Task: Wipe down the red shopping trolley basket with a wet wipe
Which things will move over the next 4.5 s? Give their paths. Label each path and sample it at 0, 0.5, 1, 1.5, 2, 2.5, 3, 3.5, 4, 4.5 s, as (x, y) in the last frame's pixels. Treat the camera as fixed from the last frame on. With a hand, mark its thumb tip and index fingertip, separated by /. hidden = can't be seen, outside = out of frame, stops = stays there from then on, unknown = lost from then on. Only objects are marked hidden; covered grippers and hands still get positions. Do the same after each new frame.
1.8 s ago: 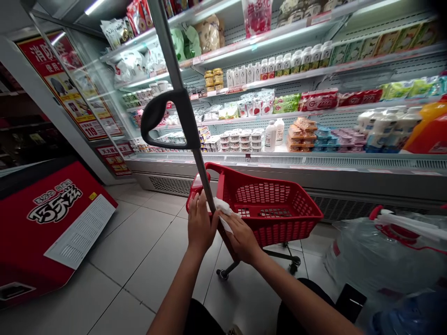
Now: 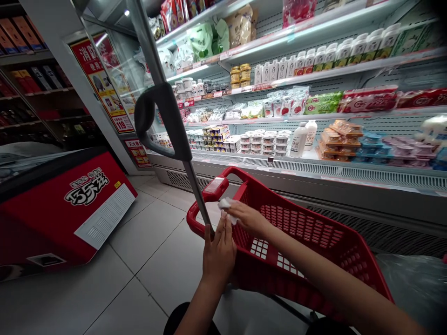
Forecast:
red shopping trolley: (283, 247) (284, 246) (285, 247) (289, 249) (294, 257) (293, 257) (290, 250) (289, 249) (275, 232) (268, 228)
white wet wipe: (227, 207) (238, 186) (239, 185) (221, 219) (232, 219) (202, 200) (226, 216) (256, 221) (279, 236) (294, 220)
left hand: (232, 238)/(233, 216) (232, 240)/(233, 220) (233, 240)/(235, 222) (233, 244)/(238, 228) (233, 249)/(197, 218) (228, 239)/(201, 204) (229, 240)/(213, 197) (236, 236)/(215, 197) (242, 232)/(221, 201) (241, 229)/(225, 201)
right hand: (239, 216)/(224, 206) (244, 195)/(233, 187) (245, 194)/(234, 185) (234, 233)/(219, 227) (245, 228)/(226, 218) (201, 219)/(190, 208) (226, 223)/(210, 218) (265, 246)/(250, 225) (279, 256)/(269, 230) (291, 217)/(291, 207)

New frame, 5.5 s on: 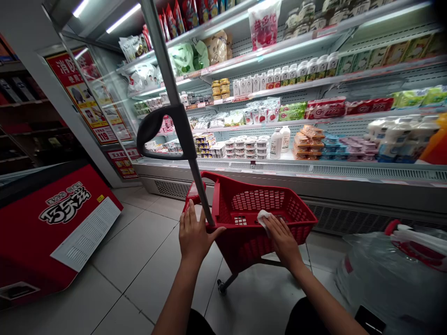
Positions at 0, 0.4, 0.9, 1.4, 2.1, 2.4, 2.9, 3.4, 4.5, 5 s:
red shopping trolley: (250, 221) (249, 219) (249, 220) (249, 221) (249, 221) (248, 220) (249, 215) (248, 212) (248, 216) (240, 210)
white wet wipe: (264, 219) (231, 218) (261, 219) (249, 220) (255, 220) (227, 219) (268, 216) (255, 214) (276, 214) (235, 227)
left hand: (223, 227)/(205, 203) (224, 224)/(206, 204) (223, 225)/(206, 204) (224, 225)/(208, 204) (226, 226)/(210, 206) (224, 225)/(212, 205) (205, 220)/(203, 207) (215, 224)/(211, 215) (213, 230)/(208, 224) (223, 236)/(216, 222)
right hand: (271, 233)/(260, 217) (235, 237)/(229, 220) (263, 230)/(257, 219) (256, 224)/(253, 210) (261, 231)/(255, 214) (238, 235)/(228, 218) (276, 227)/(266, 210) (266, 226)/(253, 212) (279, 227)/(274, 211) (235, 249)/(229, 234)

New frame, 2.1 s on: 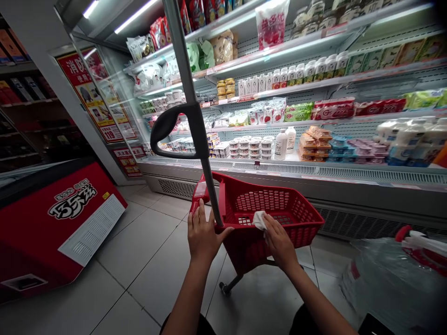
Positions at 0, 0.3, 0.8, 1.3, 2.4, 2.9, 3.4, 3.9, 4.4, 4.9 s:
red shopping trolley: (254, 221) (253, 220) (253, 215) (252, 213) (253, 216) (245, 210) (236, 208) (228, 207) (231, 208) (234, 206)
white wet wipe: (260, 221) (231, 219) (272, 217) (260, 214) (281, 215) (240, 227) (237, 221) (251, 215) (269, 208) (229, 204)
left hand: (230, 226)/(215, 205) (228, 224)/(216, 204) (210, 220)/(207, 207) (219, 224)/(216, 214) (217, 230)/(212, 223) (228, 236)/(221, 222) unknown
right hand: (265, 231)/(259, 215) (242, 235)/(232, 218) (280, 228)/(270, 211) (271, 227)/(258, 212) (284, 228)/(279, 212) (239, 250)/(234, 234) (241, 237)/(228, 221) (252, 227)/(239, 208) (271, 225)/(258, 208) (228, 219)/(217, 208)

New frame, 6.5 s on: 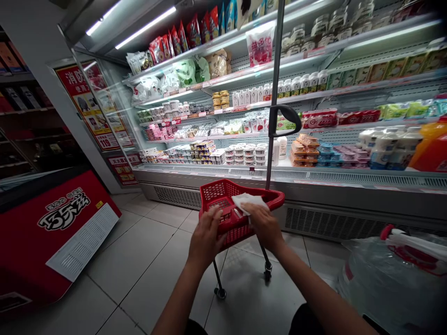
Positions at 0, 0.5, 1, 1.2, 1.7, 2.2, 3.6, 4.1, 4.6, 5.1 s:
red shopping trolley: (232, 210) (232, 209) (231, 212) (231, 213) (233, 218) (237, 223) (245, 229) (248, 225) (251, 223) (254, 222)
white wet wipe: (249, 203) (241, 213) (263, 210) (270, 219) (283, 212) (280, 218) (208, 248) (223, 237) (249, 237) (209, 244)
left hand: (223, 231)/(223, 212) (235, 232)/(223, 206) (235, 240)/(227, 211) (243, 239)/(232, 213) (235, 242)/(236, 221) (246, 252)/(256, 226) (213, 257)/(220, 239) (222, 255)/(240, 238) (242, 249)/(252, 234) (204, 257)/(212, 237)
right hand: (251, 216)/(239, 205) (233, 226)/(223, 221) (268, 221)/(257, 214) (264, 228)/(252, 224) (288, 219)/(277, 212) (269, 231)/(256, 221) (279, 230)/(277, 212) (263, 236)/(259, 219) (267, 238)/(262, 221) (265, 239)/(264, 222)

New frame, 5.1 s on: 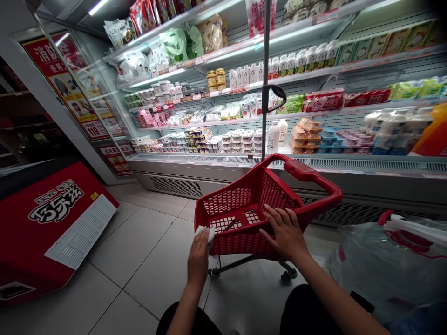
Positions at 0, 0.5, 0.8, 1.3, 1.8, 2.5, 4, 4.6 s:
white wet wipe: (205, 234) (226, 239) (209, 241) (222, 257) (209, 237) (227, 251) (240, 227) (260, 239)
left hand: (200, 248)/(208, 228) (219, 248)/(229, 233) (202, 254)/(211, 238) (212, 266)/(226, 255) (204, 251)/(215, 240) (222, 262)/(234, 251) (240, 239)/(249, 233) (254, 254)/(267, 243)
right hand: (262, 229)/(261, 212) (273, 229)/(269, 218) (270, 222)/(267, 212) (256, 241)/(251, 237) (255, 231)/(252, 231) (258, 237)/(257, 220) (264, 238)/(261, 218) (265, 231)/(267, 213)

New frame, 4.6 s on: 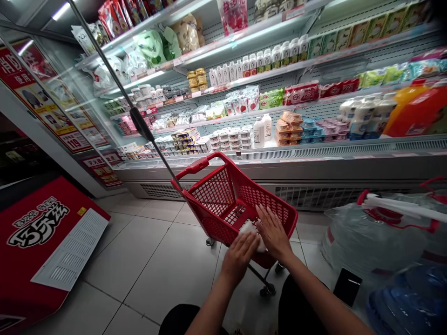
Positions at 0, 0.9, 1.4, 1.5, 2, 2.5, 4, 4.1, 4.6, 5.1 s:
red shopping trolley: (236, 205) (234, 212) (236, 212) (235, 212) (234, 212) (234, 213) (221, 215) (222, 217) (228, 221) (235, 218)
white wet wipe: (251, 234) (203, 211) (185, 201) (186, 200) (184, 199) (219, 224) (196, 245) (192, 245) (200, 256) (198, 249)
left hand: (246, 248)/(257, 237) (204, 224)/(213, 211) (182, 213)/(192, 200) (185, 214)/(195, 201) (182, 211)/(191, 198) (217, 234)/(226, 224) (195, 254)/(202, 245) (191, 255)/(197, 244) (198, 267)/(204, 255) (193, 254)/(198, 243)
right hand: (255, 225)/(255, 207) (255, 225)/(255, 212) (256, 225)/(257, 213) (255, 226)/(256, 214) (251, 234)/(250, 218) (244, 241)/(238, 221) (224, 262)/(220, 239) (219, 264)/(213, 241) (215, 253)/(210, 234) (219, 242)/(213, 227)

